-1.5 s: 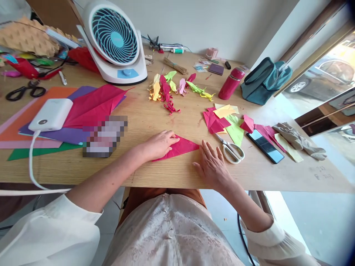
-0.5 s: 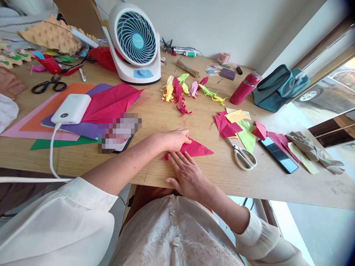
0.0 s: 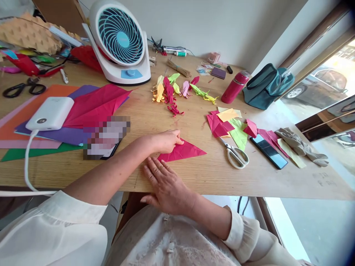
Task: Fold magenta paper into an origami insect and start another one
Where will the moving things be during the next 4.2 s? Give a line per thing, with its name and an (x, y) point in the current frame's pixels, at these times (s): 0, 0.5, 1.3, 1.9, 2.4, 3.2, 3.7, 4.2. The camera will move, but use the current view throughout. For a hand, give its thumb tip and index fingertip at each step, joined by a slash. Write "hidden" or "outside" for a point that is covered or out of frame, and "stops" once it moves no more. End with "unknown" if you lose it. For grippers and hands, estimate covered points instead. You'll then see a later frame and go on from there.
magenta paper folded into a triangle: (183, 151) (184, 150) (180, 152) (182, 149) (182, 150) (182, 136) (186, 130) (182, 141)
white-handled scissors: (235, 154) (235, 154) (232, 153) (231, 149) (234, 144) stops
left hand: (175, 146)/(182, 146) (180, 144)/(182, 145) (184, 150)/(185, 139) (184, 143)/(185, 139) (181, 146)/(182, 133) (180, 141)/(181, 121) (175, 127)/(179, 127) (177, 146)/(186, 137)
right hand: (139, 201)/(143, 166) (165, 191)/(163, 166) (234, 156)/(233, 150) (234, 153)/(234, 149) (232, 146)/(232, 140) (192, 141)/(194, 141) (199, 132)/(192, 128) (190, 146)/(183, 136)

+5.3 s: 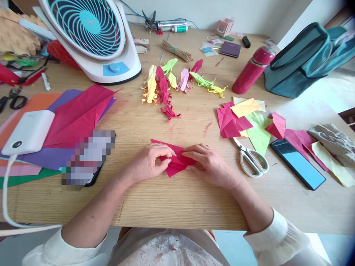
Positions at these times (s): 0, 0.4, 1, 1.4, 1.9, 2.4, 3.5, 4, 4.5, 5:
magenta paper folded into a triangle: (176, 160) (176, 165) (175, 167) (178, 165) (176, 168) stops
left hand: (169, 159)/(172, 163) (178, 171)/(180, 167) (174, 164)/(172, 167) (172, 162)/(165, 167) (170, 166)/(161, 172) (172, 165)/(166, 171) (168, 156)/(166, 160) stops
right hand: (189, 167)/(181, 158) (199, 170)/(192, 168) (203, 166)/(200, 169) (205, 168)/(202, 170) (206, 170)/(204, 172) (201, 171)/(199, 173) (202, 170)/(203, 173) (200, 169)/(203, 173) (200, 168)/(202, 171) (195, 188)/(194, 170)

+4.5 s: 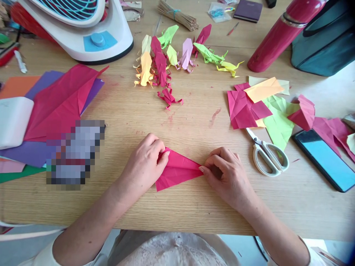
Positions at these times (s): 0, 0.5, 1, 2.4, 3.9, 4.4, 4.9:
magenta paper folded into a triangle: (176, 168) (177, 168) (177, 168) (177, 167) (177, 168) (177, 168) (174, 160)
left hand: (164, 151)/(163, 156) (164, 151)/(163, 155) (165, 150)/(161, 155) (164, 151)/(162, 155) (165, 151)/(164, 154) (172, 159)/(182, 159) (178, 175)/(201, 168)
right hand: (204, 165)/(207, 169) (198, 189)/(197, 168) (202, 187)/(201, 166) (208, 186)/(206, 170) (212, 170)/(213, 176) stops

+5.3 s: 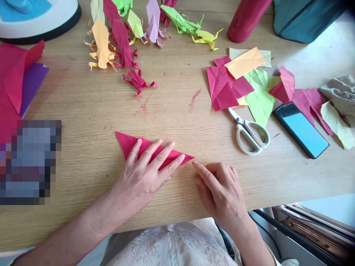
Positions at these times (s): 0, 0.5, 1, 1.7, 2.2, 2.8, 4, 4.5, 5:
magenta paper folded into a triangle: (153, 151) (152, 150) (150, 150) (149, 154) (139, 165) (139, 169) (138, 172) (131, 168) (112, 159)
left hand: (165, 170)/(183, 156) (166, 172)/(184, 155) (166, 169)/(183, 155) (172, 163)/(179, 153) (168, 165)/(168, 162) (160, 150)/(154, 151) (159, 145)/(158, 152) (159, 143)/(160, 148) (158, 142)/(162, 145)
right hand: (201, 178)/(194, 162) (194, 178)/(188, 155) (191, 177)/(186, 153) (198, 175)/(192, 157) (198, 174)/(191, 160) (158, 150)/(160, 147) (162, 142)/(166, 147) (160, 144)/(159, 147) (161, 145)/(163, 146)

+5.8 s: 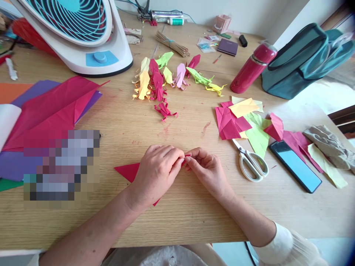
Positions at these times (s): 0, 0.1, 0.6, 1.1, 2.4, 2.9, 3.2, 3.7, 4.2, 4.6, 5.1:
magenta paper folded into a triangle: (155, 176) (155, 176) (155, 175) (154, 175) (155, 180) (154, 179) (154, 179) (154, 180) (165, 173) stops
left hand: (181, 157)/(182, 163) (181, 157)/(182, 163) (180, 156)/(182, 162) (181, 156)/(182, 162) (180, 157)/(181, 162) (180, 156)/(183, 161) (179, 157)/(185, 161) (178, 157)/(182, 162) (175, 157)/(173, 164) (173, 157)/(170, 164) (173, 157)/(168, 165)
right hand: (185, 157)/(185, 160) (185, 157)/(186, 160) (184, 158)/(185, 161) (184, 158)/(185, 161) (184, 159)/(185, 163) (184, 160)/(186, 160) (185, 159)/(186, 161) (184, 159)/(186, 163) (191, 154)/(193, 160) stops

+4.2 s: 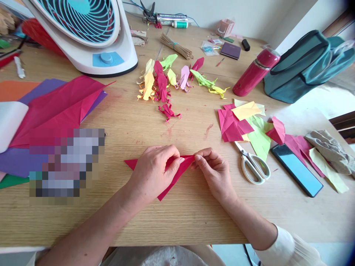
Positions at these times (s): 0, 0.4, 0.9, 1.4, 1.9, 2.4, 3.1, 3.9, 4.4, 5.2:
magenta paper folded into a triangle: (169, 173) (168, 172) (167, 171) (169, 174) (170, 178) (170, 179) (171, 180) (171, 180) (174, 167) (176, 167)
left hand: (179, 158)/(177, 164) (177, 157)/(174, 165) (177, 157)/(173, 165) (179, 160)/(185, 164) (182, 162)/(185, 167) (181, 160)/(185, 166) (181, 162)/(187, 167) (181, 161)/(185, 166) (177, 158)/(176, 159) (175, 155)/(169, 162)
right hand: (196, 155)/(197, 161) (197, 155)/(198, 161) (198, 155)/(197, 161) (198, 157)/(197, 162) (196, 158)/(196, 163) (192, 160)/(194, 161) (187, 166)/(193, 165) (191, 160)/(192, 167) (198, 156)/(200, 160) (199, 155)/(202, 160)

